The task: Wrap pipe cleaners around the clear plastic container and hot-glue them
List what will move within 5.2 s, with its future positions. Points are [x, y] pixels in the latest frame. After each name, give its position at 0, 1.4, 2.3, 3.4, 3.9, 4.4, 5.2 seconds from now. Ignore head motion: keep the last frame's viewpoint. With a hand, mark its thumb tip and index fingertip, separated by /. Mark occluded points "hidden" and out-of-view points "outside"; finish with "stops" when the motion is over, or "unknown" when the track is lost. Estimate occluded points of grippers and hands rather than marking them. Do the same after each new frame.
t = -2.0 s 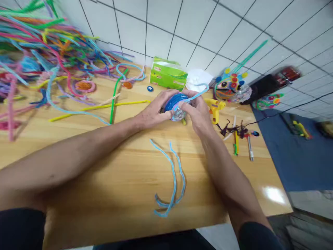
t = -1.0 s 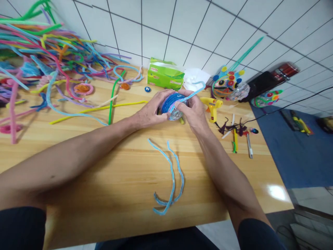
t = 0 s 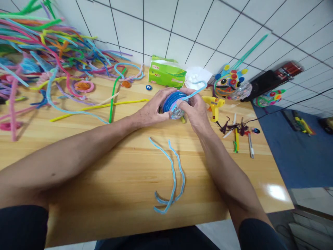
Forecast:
left hand: [175, 119]/[178, 91] [174, 119]/[178, 91] [173, 120]/[177, 93] [176, 112]/[179, 94] stops
right hand: [176, 102]/[178, 91] [177, 101]/[179, 90] [178, 102]/[180, 91] [179, 103]/[185, 102] [175, 103]/[183, 102] [175, 104]/[181, 100] [176, 105]/[183, 102]

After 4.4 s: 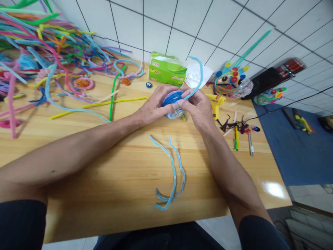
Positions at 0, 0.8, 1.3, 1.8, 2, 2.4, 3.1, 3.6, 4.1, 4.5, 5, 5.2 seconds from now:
light blue pipe cleaner: [193, 93] [193, 94] [192, 94] [194, 94] [194, 94] [192, 91] [189, 89] [187, 89] stops
yellow hot glue gun: [216, 101] [216, 101] [216, 101] [216, 101] [216, 101] [216, 101] [214, 100] [221, 106] [211, 102] [214, 102] stops
right hand: [176, 102]/[182, 97] [177, 103]/[184, 100] [175, 102]/[182, 98] [178, 101]/[184, 99] [177, 100]/[183, 99] [183, 93]/[187, 95] [206, 107]/[211, 105] [208, 115]/[208, 114] [197, 111]/[199, 111] [199, 110]/[202, 109] stops

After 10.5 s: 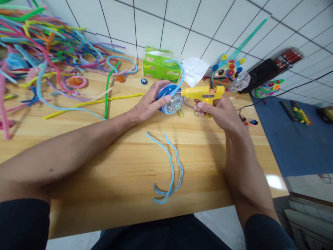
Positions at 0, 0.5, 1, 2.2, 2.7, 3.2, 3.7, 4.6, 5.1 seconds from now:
right hand: [191, 103]/[195, 104] [191, 104]/[195, 107] [189, 105]/[196, 106] [190, 104]/[195, 104] [193, 103]/[199, 104] [191, 105]/[196, 104] [192, 105]/[198, 105] [202, 100]/[204, 100] [181, 92]/[186, 77]

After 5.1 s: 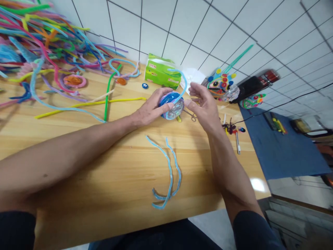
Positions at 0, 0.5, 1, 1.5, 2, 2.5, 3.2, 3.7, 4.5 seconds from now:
light blue pipe cleaner: [184, 92] [181, 100] [180, 101] [179, 103] [177, 104] stops
right hand: [183, 100]/[187, 87] [178, 97]/[182, 98] [177, 99]/[185, 103] [176, 100]/[185, 105] [175, 103]/[184, 108] [175, 105]/[183, 109] [175, 105]/[183, 109] [173, 104]/[182, 108] [175, 106]/[182, 109]

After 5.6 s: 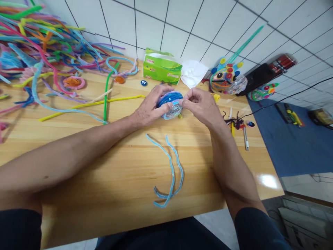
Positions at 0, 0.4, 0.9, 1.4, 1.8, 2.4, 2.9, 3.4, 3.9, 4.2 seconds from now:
right hand: [179, 103]/[185, 104] [179, 102]/[185, 103] [177, 103]/[179, 98] [174, 104]/[176, 95] [177, 103]/[179, 95] [176, 103]/[180, 95] [174, 102]/[178, 97] stops

